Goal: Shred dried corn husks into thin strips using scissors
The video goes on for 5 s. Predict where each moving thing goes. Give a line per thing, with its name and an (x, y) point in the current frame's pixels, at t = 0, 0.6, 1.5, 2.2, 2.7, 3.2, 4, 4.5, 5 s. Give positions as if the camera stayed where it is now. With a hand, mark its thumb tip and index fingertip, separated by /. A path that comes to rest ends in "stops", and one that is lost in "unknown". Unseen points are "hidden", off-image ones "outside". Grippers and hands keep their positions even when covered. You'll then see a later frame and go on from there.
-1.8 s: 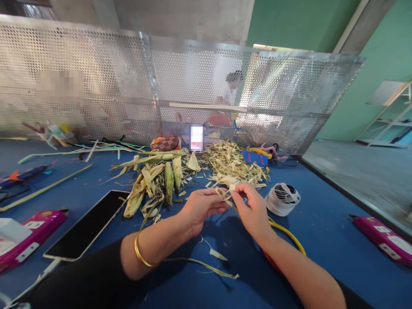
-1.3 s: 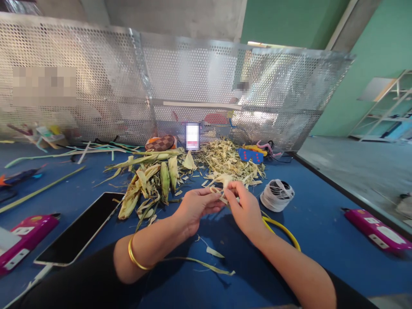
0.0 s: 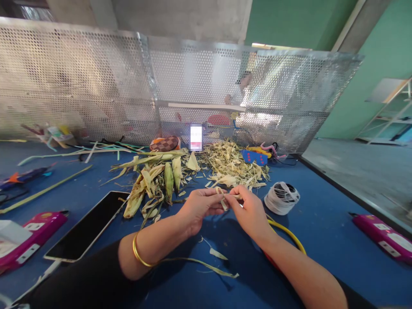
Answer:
small woven bunch of corn husk strips: (223, 200) (216, 191) (222, 194) (227, 198) (227, 205) (222, 196) (220, 193) (223, 195) (223, 195)
left hand: (230, 196)/(229, 194) (220, 189)/(219, 188) (225, 192)/(223, 193) (234, 204)/(230, 206) (238, 213)/(230, 216) (227, 192)/(223, 195) (222, 190)/(222, 193) (228, 199)/(226, 200) (225, 199)/(226, 202)
right hand: (227, 194)/(230, 201) (224, 196)/(228, 181) (230, 195)/(227, 192) (231, 191)/(232, 198) (226, 193)/(236, 205) (229, 195)/(227, 200) (228, 197)/(223, 193) (229, 193)/(230, 198) (228, 194)/(230, 203)

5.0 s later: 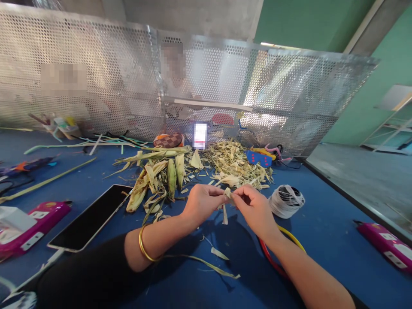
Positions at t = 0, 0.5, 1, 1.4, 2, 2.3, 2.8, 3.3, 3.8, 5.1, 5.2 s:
small woven bunch of corn husk strips: (227, 195) (227, 197) (229, 199) (230, 203) (237, 216) (236, 218) (230, 204) (223, 203) (226, 197) (223, 191) (225, 189)
left hand: (229, 198)/(229, 202) (227, 202)/(228, 207) (230, 204)/(231, 206) (226, 205)/(228, 212) (238, 222)/(236, 226) (242, 225)/(236, 229) (236, 209)/(232, 215) (229, 199)/(227, 204) (229, 196)/(227, 202) (224, 192)/(224, 192) (225, 193)/(225, 193)
right hand: (232, 194)/(234, 203) (231, 196)/(232, 202) (232, 196)/(231, 199) (231, 198)/(231, 204) (234, 194)/(235, 202) (232, 195)/(234, 202) (235, 193)/(233, 197) (228, 202)/(224, 204) (227, 208)/(220, 210) (228, 198)/(227, 206) (227, 193)/(223, 194)

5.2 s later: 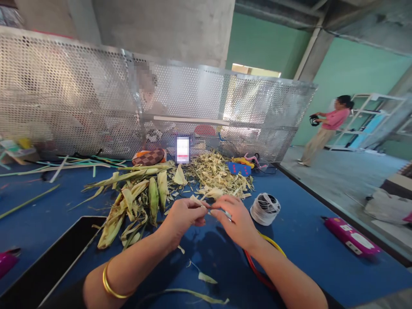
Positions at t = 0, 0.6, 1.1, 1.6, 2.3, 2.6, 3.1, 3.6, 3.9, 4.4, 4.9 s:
small woven bunch of corn husk strips: (209, 207) (214, 222) (209, 216) (204, 207) (206, 204) (207, 207) (211, 211) (214, 219) (218, 230) (217, 229) (207, 208)
left hand: (209, 211)/(210, 211) (222, 226)/(214, 234) (219, 212)/(217, 219) (213, 206)/(209, 210) (209, 206)/(210, 203) (212, 206)/(211, 205) (215, 211)/(214, 210) (218, 216)/(218, 219) (222, 226)/(223, 230) (225, 226)/(221, 234) (211, 204)/(209, 212)
right hand: (211, 211)/(208, 212) (211, 202)/(215, 209) (219, 199)/(217, 195) (212, 216)/(205, 221) (211, 217)/(214, 219) (213, 214)/(214, 220) (215, 202)/(217, 210) (224, 195)/(223, 189) (211, 212)/(213, 218) (217, 202)/(217, 208) (207, 226)/(205, 229)

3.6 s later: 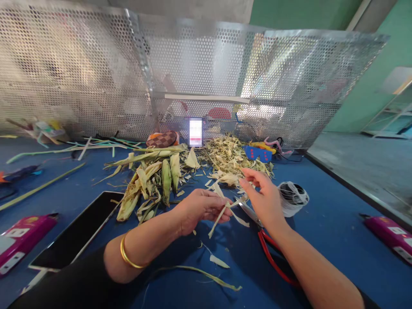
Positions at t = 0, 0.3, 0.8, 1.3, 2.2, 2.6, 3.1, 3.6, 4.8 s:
small woven bunch of corn husk strips: (227, 205) (231, 216) (230, 216) (220, 193) (223, 196) (226, 205) (229, 217) (219, 193) (222, 193)
left hand: (233, 203)/(232, 206) (237, 214)/(237, 218) (240, 214)/(235, 221) (225, 190)/(222, 197) (225, 191)/(227, 200) (238, 210)/(230, 212) (239, 218)/(228, 229) (224, 192)/(223, 198) (229, 191)/(227, 195)
right hand: (240, 180)/(239, 174) (224, 197)/(227, 204) (231, 187)/(231, 194) (220, 212)/(217, 214) (230, 186)/(230, 201) (230, 191)/(231, 201) (226, 196)/(231, 205) (224, 200)/(231, 211) (234, 188)/(232, 189)

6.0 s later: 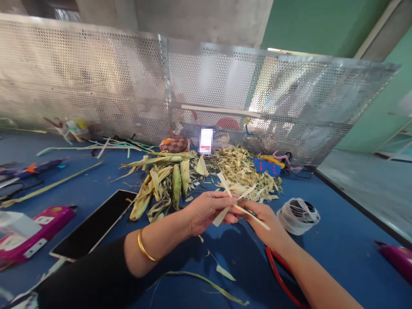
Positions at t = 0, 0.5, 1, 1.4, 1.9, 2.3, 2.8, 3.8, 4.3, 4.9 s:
small woven bunch of corn husk strips: (233, 203) (224, 196) (233, 211) (228, 201) (230, 202) (235, 223) (225, 207) (229, 203) (232, 201) (234, 201)
left hand: (238, 200)/(239, 201) (229, 191)/(229, 197) (240, 207)/(238, 213) (234, 198)/(233, 203) (235, 203)/(234, 204) (243, 239)/(242, 246) (229, 200)/(230, 210) (234, 202)/(233, 210) (233, 200)/(233, 204) (236, 202)/(237, 204)
right hand: (234, 210)/(228, 216) (244, 202)/(241, 203) (239, 200)/(242, 212) (236, 215)/(222, 211) (229, 225)/(224, 229) (232, 211)/(235, 217) (235, 212)/(231, 212) (228, 217)/(221, 219) (234, 204)/(238, 214) (236, 202)/(240, 213)

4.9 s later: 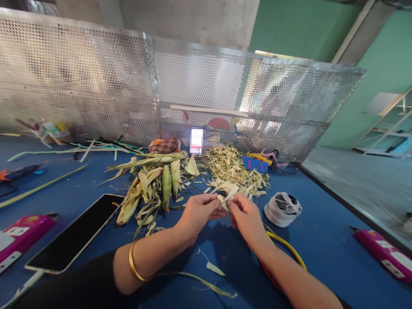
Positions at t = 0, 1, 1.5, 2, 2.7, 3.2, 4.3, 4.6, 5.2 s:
small woven bunch of corn husk strips: (224, 199) (218, 199) (227, 205) (226, 202) (223, 202) (224, 202) (224, 202) (225, 207) (228, 214)
left hand: (226, 200)/(227, 202) (221, 194)/(214, 193) (229, 210)/(230, 211) (227, 207)/(228, 214) (224, 202)/(222, 204) (226, 204)/(222, 203) (222, 206)/(223, 211) (223, 210)/(227, 215) (224, 213)/(225, 221)
right hand: (226, 200)/(230, 210) (224, 210)/(216, 209) (231, 199)/(230, 203) (231, 195)/(230, 196) (232, 201)/(227, 201) (232, 194)/(229, 196) (226, 203)/(226, 204) (226, 204)/(225, 203) (226, 202)/(230, 212)

